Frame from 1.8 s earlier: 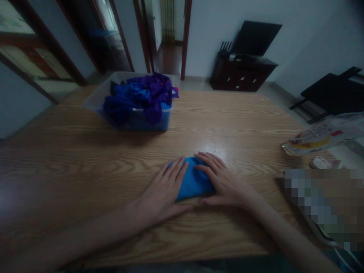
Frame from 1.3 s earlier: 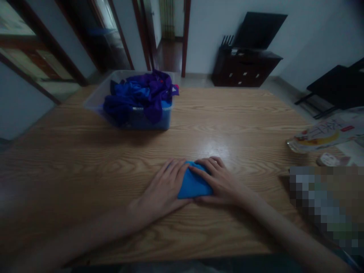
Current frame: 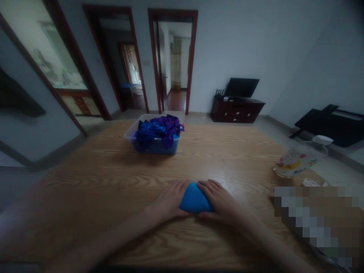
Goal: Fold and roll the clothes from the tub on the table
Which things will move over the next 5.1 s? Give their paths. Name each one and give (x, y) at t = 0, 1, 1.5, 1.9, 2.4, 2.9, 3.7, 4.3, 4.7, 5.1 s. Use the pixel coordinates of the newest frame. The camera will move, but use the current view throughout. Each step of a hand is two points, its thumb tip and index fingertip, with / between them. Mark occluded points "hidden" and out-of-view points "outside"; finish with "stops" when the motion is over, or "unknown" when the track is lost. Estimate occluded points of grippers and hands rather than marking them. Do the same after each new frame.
folded bright blue garment: (195, 198) (193, 191) (193, 189) (194, 190) (194, 192) (194, 193) (192, 197) (192, 195) (193, 198) (193, 193)
left hand: (192, 215)/(192, 184) (188, 202)/(192, 180) (186, 201)/(190, 180) (186, 203)/(191, 182) (191, 202)/(190, 182) (190, 200)/(191, 182) (181, 195)/(176, 179) (190, 189)/(182, 175) (190, 191)/(184, 180) (190, 184)/(183, 173)
right hand: (200, 219)/(196, 186) (199, 203)/(196, 180) (200, 200)/(197, 181) (199, 203)/(196, 181) (199, 199)/(197, 184) (200, 202)/(198, 185) (204, 197)/(202, 180) (195, 191)/(201, 176) (196, 196)/(202, 182) unknown

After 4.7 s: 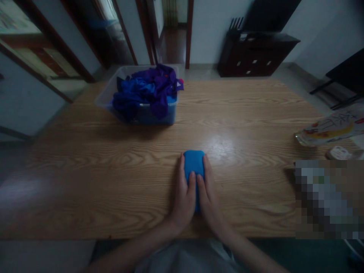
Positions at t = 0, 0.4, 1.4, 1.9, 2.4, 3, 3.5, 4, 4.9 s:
folded bright blue garment: (195, 178) (195, 172) (193, 161) (192, 161) (194, 163) (194, 165) (199, 165) (201, 167) (198, 168)
left hand: (191, 171)/(184, 157) (191, 164)/(183, 149) (189, 156)/(182, 142) (191, 158)/(185, 140) (193, 161)/(191, 142) (194, 161)/(194, 142) (204, 172)/(198, 146) (196, 186)/(195, 153) (186, 179)/(195, 157)

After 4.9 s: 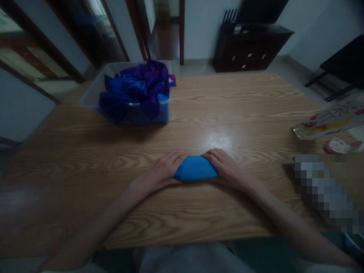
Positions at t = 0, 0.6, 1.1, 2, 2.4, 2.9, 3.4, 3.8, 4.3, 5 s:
folded bright blue garment: (196, 168) (196, 168) (194, 169) (194, 170) (197, 170) (200, 171) (200, 172) (198, 178) (194, 176) (195, 173)
left hand: (183, 180)/(191, 157) (193, 178)/(193, 156) (186, 180)/(190, 158) (182, 163)/(193, 156) (185, 176)/(198, 156) (200, 165)/(201, 160) (199, 162)/(199, 161) (198, 167)/(199, 166) (199, 175)/(199, 176) (198, 168)/(198, 171)
right hand: (202, 176)/(199, 158) (196, 187)/(194, 154) (197, 180)/(195, 157) (198, 177)/(204, 161) (198, 178)/(204, 161) (197, 179)/(205, 164) (195, 180)/(204, 170) (197, 197)/(203, 171) (190, 215)/(181, 201) (176, 206)/(181, 202)

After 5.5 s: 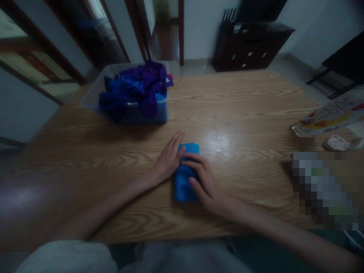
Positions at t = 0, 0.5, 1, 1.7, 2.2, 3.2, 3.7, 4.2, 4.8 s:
folded bright blue garment: (187, 172) (188, 174) (186, 180) (190, 181) (190, 182) stops
left hand: (184, 149)/(186, 137) (187, 167)/(175, 151) (188, 176)/(170, 160) (186, 183)/(177, 165) (187, 183)/(177, 166) (191, 186)/(184, 164) (199, 205)/(196, 169) (196, 240)/(212, 217) (202, 223)/(198, 208)
right hand: (191, 179)/(185, 165) (194, 172)/(202, 155) (192, 181)/(198, 161) (194, 192)/(201, 169) (193, 192)/(201, 168) (192, 192)/(199, 168) (206, 181)/(201, 159) (191, 149)/(177, 153) (180, 148)/(178, 165)

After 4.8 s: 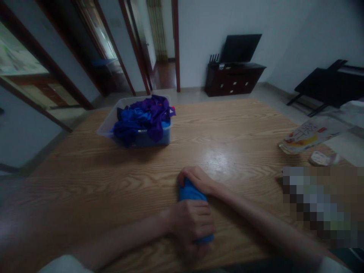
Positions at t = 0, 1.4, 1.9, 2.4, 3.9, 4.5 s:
left hand: (210, 250)/(205, 233) (190, 207)/(179, 186) (191, 198)/(181, 181) (193, 201)/(188, 182) (194, 218)/(179, 193) (189, 224)/(188, 188)
right hand: (184, 168)/(182, 186) (198, 198)/(202, 174) (198, 202)/(204, 180) (197, 204)/(201, 181) (206, 220)/(205, 194) (205, 222)/(197, 190)

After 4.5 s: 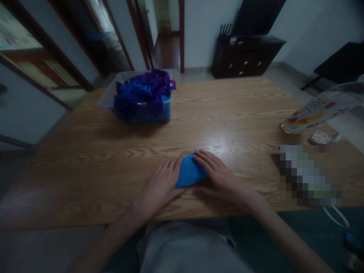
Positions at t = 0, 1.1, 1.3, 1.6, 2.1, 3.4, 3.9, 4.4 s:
folded bright blue garment: (189, 171) (192, 160) (191, 157) (192, 153) (190, 155) stops
left hand: (185, 187)/(185, 158) (188, 165)/(192, 152) (185, 155)/(195, 149) (177, 150)/(182, 132) (185, 148)/(178, 135) (185, 183)/(183, 140) (184, 168)/(182, 139) (178, 162)/(178, 149)
right hand: (198, 184)/(193, 157) (192, 166)/(194, 154) (193, 165)/(197, 155) (189, 168)/(199, 156) (194, 150)/(198, 136) (197, 181)/(189, 140) (195, 172)/(191, 138) (205, 170)/(197, 138)

